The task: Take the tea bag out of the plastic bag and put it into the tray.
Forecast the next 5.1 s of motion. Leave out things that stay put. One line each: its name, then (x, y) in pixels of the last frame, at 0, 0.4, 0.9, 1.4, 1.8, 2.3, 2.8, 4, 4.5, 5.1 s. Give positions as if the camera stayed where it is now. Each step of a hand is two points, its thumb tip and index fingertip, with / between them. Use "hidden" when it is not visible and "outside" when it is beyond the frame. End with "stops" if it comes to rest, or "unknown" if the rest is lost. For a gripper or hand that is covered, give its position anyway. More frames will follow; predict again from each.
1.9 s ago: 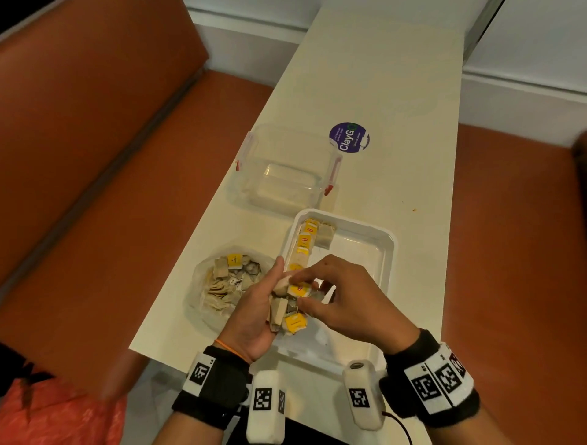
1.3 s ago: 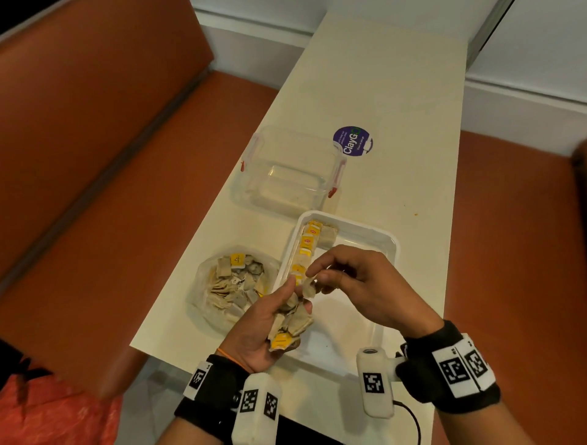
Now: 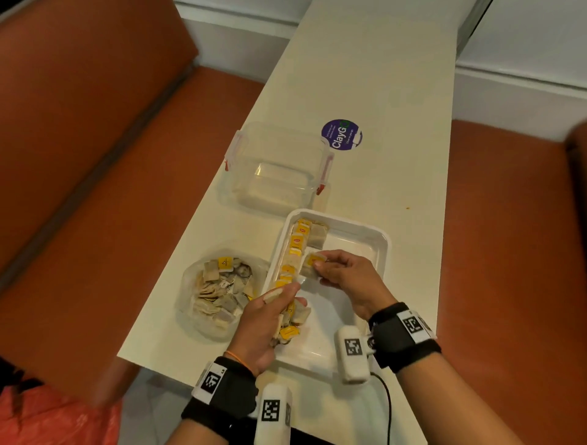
handful of tea bags: (292, 318) (286, 326) (288, 331) (289, 326) (284, 316) (280, 324) (277, 331) (292, 320) (266, 323) (268, 318)
tea bag with yellow tag: (312, 264) (312, 250) (313, 246) stops
tea bag with yellow tag: hidden hidden hidden hidden hidden (295, 313) (302, 306) (316, 270) (313, 259) (313, 254)
left hand: (296, 285)/(302, 292) (290, 294)/(294, 296) (294, 299)/(298, 303) (296, 293)/(300, 299) (274, 278)/(296, 286) (289, 301)/(295, 279) (292, 309)/(294, 295) (308, 289)/(313, 279) (265, 279)/(280, 290) (263, 276)/(281, 288)
right hand: (316, 266)/(316, 258) (311, 254)/(313, 247) (315, 246)/(321, 241) (310, 262)/(321, 250) (309, 257)/(315, 250) (301, 316)/(300, 289) (309, 319)/(304, 286) (321, 269)/(314, 267) (308, 263)/(314, 262) (310, 252)/(324, 252)

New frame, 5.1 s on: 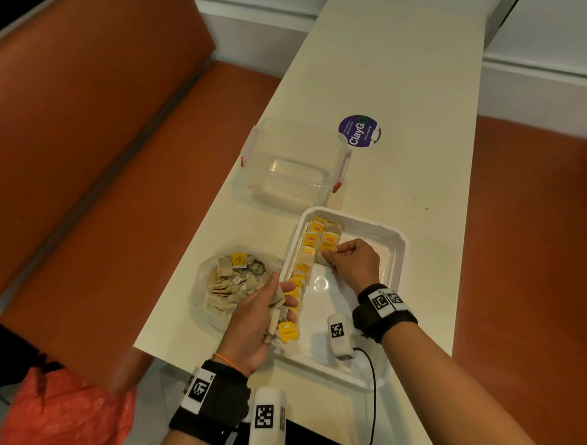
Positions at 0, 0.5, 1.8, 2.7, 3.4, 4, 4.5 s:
handful of tea bags: (281, 317) (280, 319) (284, 349) (277, 338) (286, 344) (294, 337) (282, 335)
plain beige tea bag: hidden hidden (298, 306) (303, 312) (318, 293) (325, 288) (327, 265)
left hand: (277, 274)/(294, 287) (271, 270)/(296, 287) (300, 306)/(313, 309) (295, 301)/(293, 282) (310, 306)/(312, 298) (320, 298)/(314, 289) (301, 300)/(297, 291)
right hand: (324, 251)/(339, 251) (320, 261)/(326, 256) (295, 308)/(295, 300) (294, 324)/(300, 291) (325, 289)/(316, 295) (323, 293)/(320, 286) (319, 257)/(324, 259)

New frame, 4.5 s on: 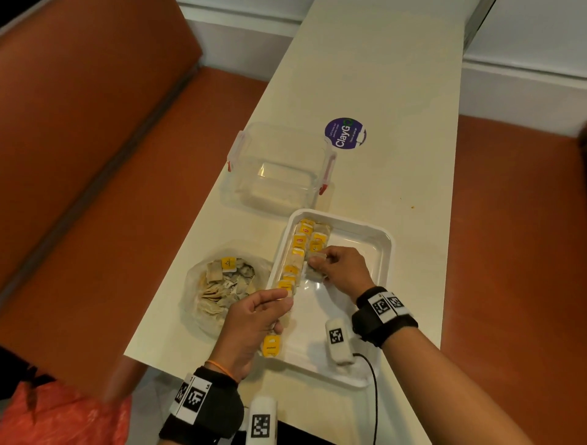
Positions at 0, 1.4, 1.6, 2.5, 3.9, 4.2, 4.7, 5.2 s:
handful of tea bags: (271, 337) (263, 319) (259, 321) (273, 348) (265, 330) (265, 329) (263, 321) (270, 333)
plain beige tea bag: (316, 266) (312, 252) stops
tea bag with yellow tag: hidden (279, 321) (281, 319) (298, 319) (310, 264) stops
left hand: (289, 302)/(285, 292) (265, 280)/(280, 280) (268, 292)/(280, 279) (296, 309)/(302, 318) (272, 300)/(274, 299) (272, 299)/(275, 298) (257, 280)/(276, 287) (275, 327)/(291, 286)
right hand: (308, 259)/(313, 260) (286, 331)/(276, 293) (277, 351)/(274, 314) (306, 305)/(302, 309) (313, 263)/(315, 262) (313, 261)/(325, 261) (301, 266)/(313, 260) (282, 344)/(273, 305)

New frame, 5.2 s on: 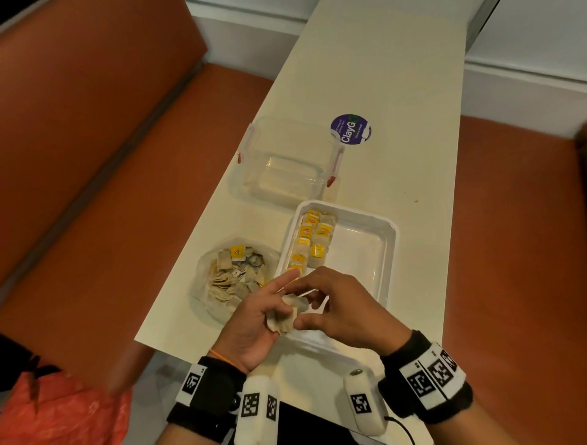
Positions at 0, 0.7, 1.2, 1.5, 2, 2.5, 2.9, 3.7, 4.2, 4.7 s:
handful of tea bags: (282, 317) (274, 325) (280, 331) hidden hidden hidden hidden hidden hidden (263, 309)
tea bag with green tag: (296, 302) (302, 295) (307, 289) (318, 287) (313, 284) (318, 272) (312, 270) (317, 259) stops
left hand: (287, 310)/(301, 272) (291, 291)/(301, 277) (306, 293)/(309, 297) (306, 293)/(307, 293) (310, 297)/(302, 284) (313, 286)/(313, 287) (292, 293)/(292, 285) (281, 296)/(283, 288) (275, 297)/(277, 288) (239, 256)/(285, 265)
right hand: (294, 325)/(285, 288) (313, 301)/(304, 286) (316, 310)/(308, 284) (310, 307)/(307, 286) (315, 288)/(313, 286) (320, 275)/(318, 275) (313, 275)/(316, 270) (310, 269)/(327, 255) (307, 270)/(326, 257) (271, 328)/(267, 297)

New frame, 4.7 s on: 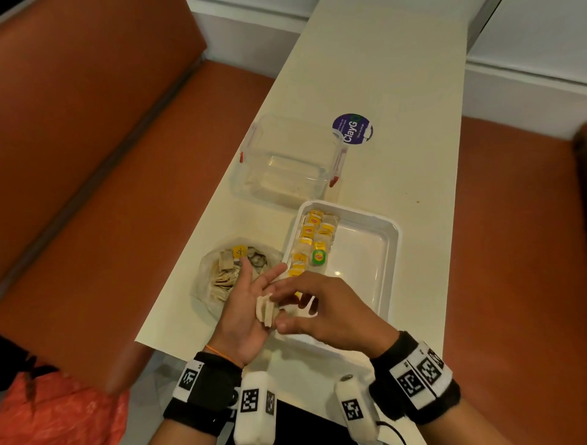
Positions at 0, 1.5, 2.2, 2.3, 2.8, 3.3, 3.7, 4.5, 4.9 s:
plain beige tea bag: (271, 312) (315, 284) (325, 297) (324, 295) (323, 282) (315, 273) (315, 271) stops
left hand: (243, 256)/(289, 265) (303, 290)/(304, 287) (321, 297)/(315, 287) (324, 298)/(317, 283) (312, 287)/(313, 288) (290, 290)/(290, 281) (290, 292)/(289, 282) (296, 295)/(297, 267) (315, 320)/(314, 275)
right hand: (275, 330)/(271, 298) (325, 288)/(320, 280) (312, 315)/(309, 273) (312, 311)/(307, 285) (318, 283)/(317, 284) (310, 271)/(315, 269) (312, 272)/(323, 267) (302, 288)/(297, 272) (305, 304)/(308, 302)

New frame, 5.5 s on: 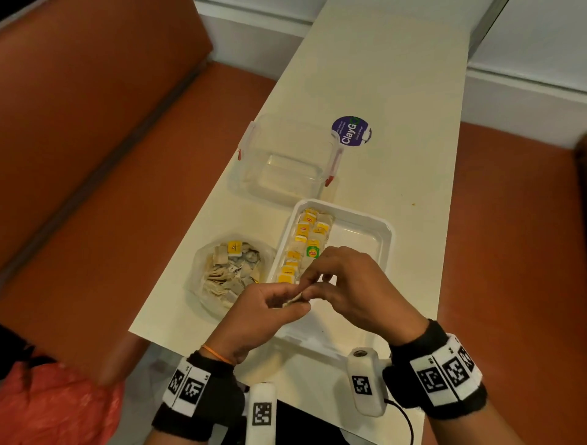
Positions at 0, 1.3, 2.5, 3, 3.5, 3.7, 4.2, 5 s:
tea bag with yellow tag: (297, 298) (307, 286) (302, 277) hidden hidden hidden hidden (302, 275)
clump of tea bags: hidden hidden (234, 276) (234, 276) (234, 276) (235, 278) (232, 278) (220, 277)
left hand: (305, 304)/(312, 285) (297, 296)/(289, 277) (229, 292)/(215, 260) (227, 299)/(232, 271) (235, 295)/(241, 272) (230, 290)/(240, 275) (222, 275)/(236, 268) (216, 270)/(227, 256)
right hand: (302, 291)/(299, 290) (312, 285)/(312, 282) (296, 271)/(304, 265) (278, 284)/(284, 276) (278, 287)/(284, 280) (279, 288)/(285, 281) (279, 285)/(285, 278) (228, 302)/(233, 254)

